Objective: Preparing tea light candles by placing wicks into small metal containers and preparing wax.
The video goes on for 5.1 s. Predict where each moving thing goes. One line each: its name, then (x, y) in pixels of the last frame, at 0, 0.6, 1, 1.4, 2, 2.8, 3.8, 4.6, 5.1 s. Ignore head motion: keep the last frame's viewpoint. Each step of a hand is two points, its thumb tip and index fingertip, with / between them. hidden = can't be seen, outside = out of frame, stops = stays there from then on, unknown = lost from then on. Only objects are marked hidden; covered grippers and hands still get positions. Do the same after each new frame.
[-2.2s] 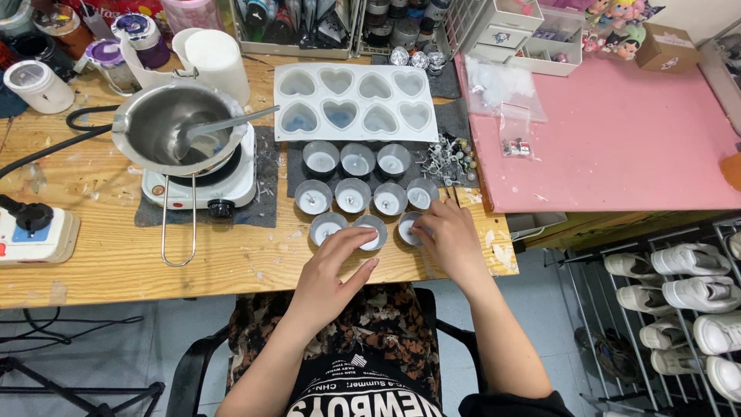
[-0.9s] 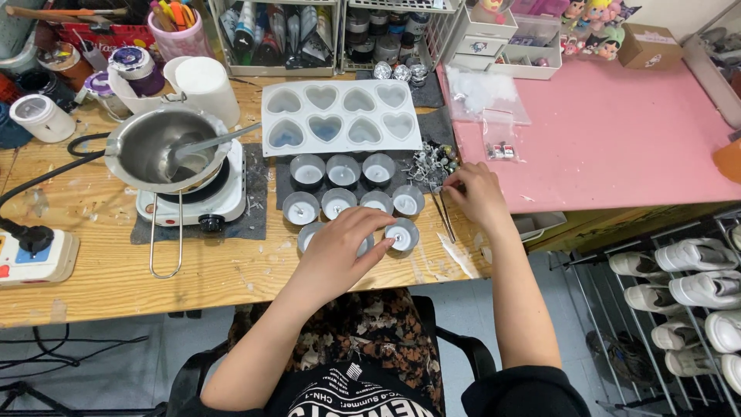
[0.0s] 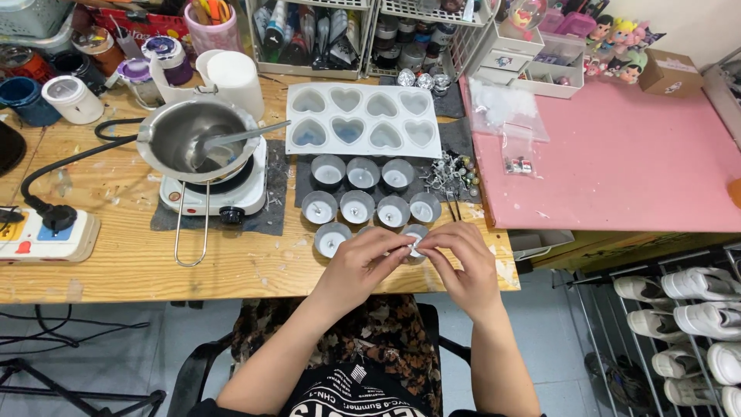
small candle wick with metal tab: (415, 247) (384, 281) (386, 279) (405, 240) (428, 126) (419, 127) (422, 132) stops
left hand: (404, 255)/(413, 238) (378, 287)/(378, 275) (374, 287)/(377, 273) (395, 248)/(398, 234) (359, 150)/(355, 138) (355, 147)/(352, 140) (372, 164)/(369, 155) (445, 178)/(443, 159) (427, 173)/(423, 167)
right hand: (423, 250)/(425, 244) (392, 287)/(393, 278) (396, 285)/(395, 279) (415, 248)/(414, 243) (432, 129)/(437, 123) (423, 132)/(427, 128) (455, 173)/(463, 165) (462, 171)/(463, 172) (474, 167)/(476, 167)

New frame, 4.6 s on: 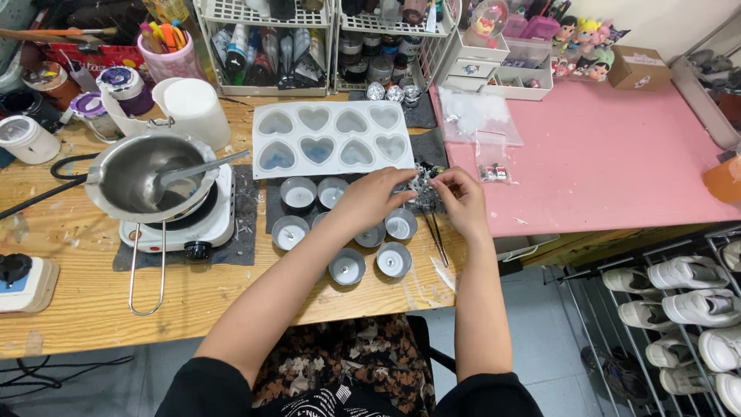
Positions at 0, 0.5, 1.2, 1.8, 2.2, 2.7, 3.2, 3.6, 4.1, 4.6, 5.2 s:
small candle wick with metal tab: (427, 182) (442, 178) (385, 192) (365, 154) (354, 142) (352, 146) stops
small candle wick with metal tab: hidden hidden hidden hidden hidden hidden hidden hidden (404, 193) (399, 183) (367, 186)
left hand: (414, 193)/(411, 174) (396, 189)/(392, 183) (378, 201)/(381, 189) (341, 172)/(340, 160) (316, 165)/(312, 155) (316, 165)/(312, 156) (316, 166)/(313, 157) (325, 171)/(323, 162) (340, 182)/(338, 172) (360, 195)/(362, 178) (359, 190)/(363, 182)
right hand: (434, 182)/(436, 183) (446, 177)/(448, 177) (393, 203)/(394, 194) (374, 159)/(374, 154) (359, 147)/(361, 142) (358, 151)/(359, 146) (364, 138)/(366, 133) (426, 177)/(427, 171) (408, 203)/(406, 194) (407, 186)/(407, 180) (374, 195)/(373, 182)

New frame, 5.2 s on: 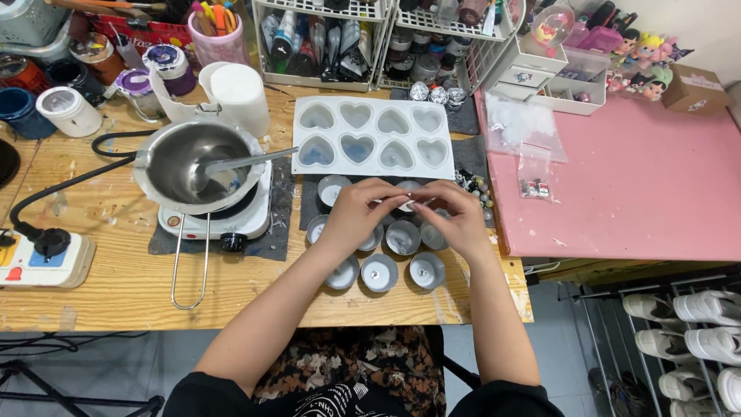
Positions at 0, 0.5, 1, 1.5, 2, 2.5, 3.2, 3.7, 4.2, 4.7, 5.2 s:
small candle wick with metal tab: (410, 197) (413, 206) (405, 188) stops
left hand: (402, 201)/(406, 192) (407, 207)/(409, 199) (399, 190)/(401, 182) stops
right hand: (416, 207)/(416, 193) (416, 215)/(417, 204) (411, 245)/(418, 241) (413, 246)/(413, 246) (414, 247)/(421, 243) (398, 243)/(402, 235) (458, 204)/(461, 199) (414, 249)/(414, 235) (409, 245)/(413, 240) (409, 244)/(412, 240) (410, 241)/(412, 233)

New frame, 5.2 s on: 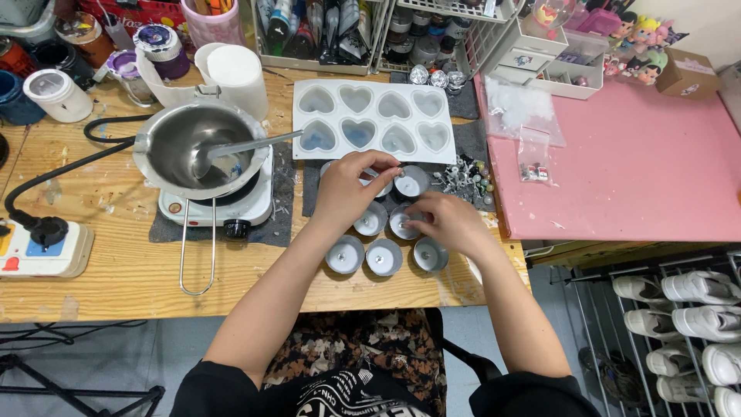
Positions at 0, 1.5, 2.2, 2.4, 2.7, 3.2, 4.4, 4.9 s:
small candle wick with metal tab: (401, 171) (401, 167) (382, 147) (379, 145) (377, 138) (367, 121) (303, 121) (329, 125)
left hand: (399, 173)/(396, 164) (393, 170)/(401, 159) (382, 158)/(383, 145) (377, 154)/(377, 143) (373, 147)/(373, 139) (354, 133)/(354, 121) (376, 188)/(367, 183) (375, 182)/(363, 179)
right hand: (410, 225)/(411, 217) (406, 174)/(399, 168) (391, 145)/(386, 139) (384, 142)/(384, 138) (378, 136)/(383, 134) (371, 122)/(375, 119) (305, 122)/(309, 118) (330, 127)/(338, 122)

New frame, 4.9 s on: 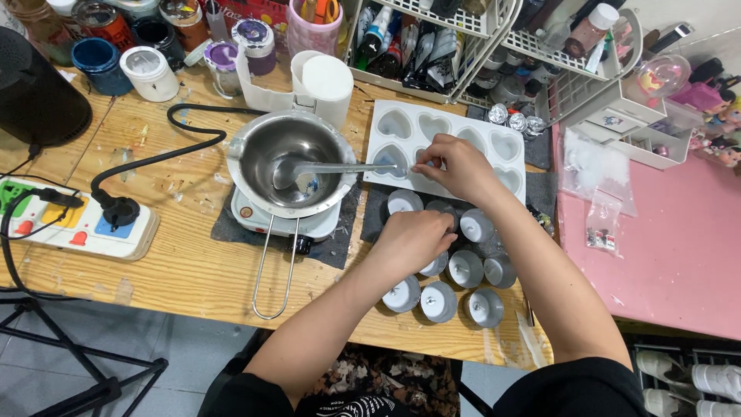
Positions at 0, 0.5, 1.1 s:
small candle wick with metal tab: (413, 168) (392, 158) (387, 157)
left hand: (452, 239)/(439, 233) (438, 228)/(427, 230) (439, 230)/(429, 230)
right hand: (414, 171)/(422, 166) (395, 163)/(398, 159) (393, 160)/(393, 156)

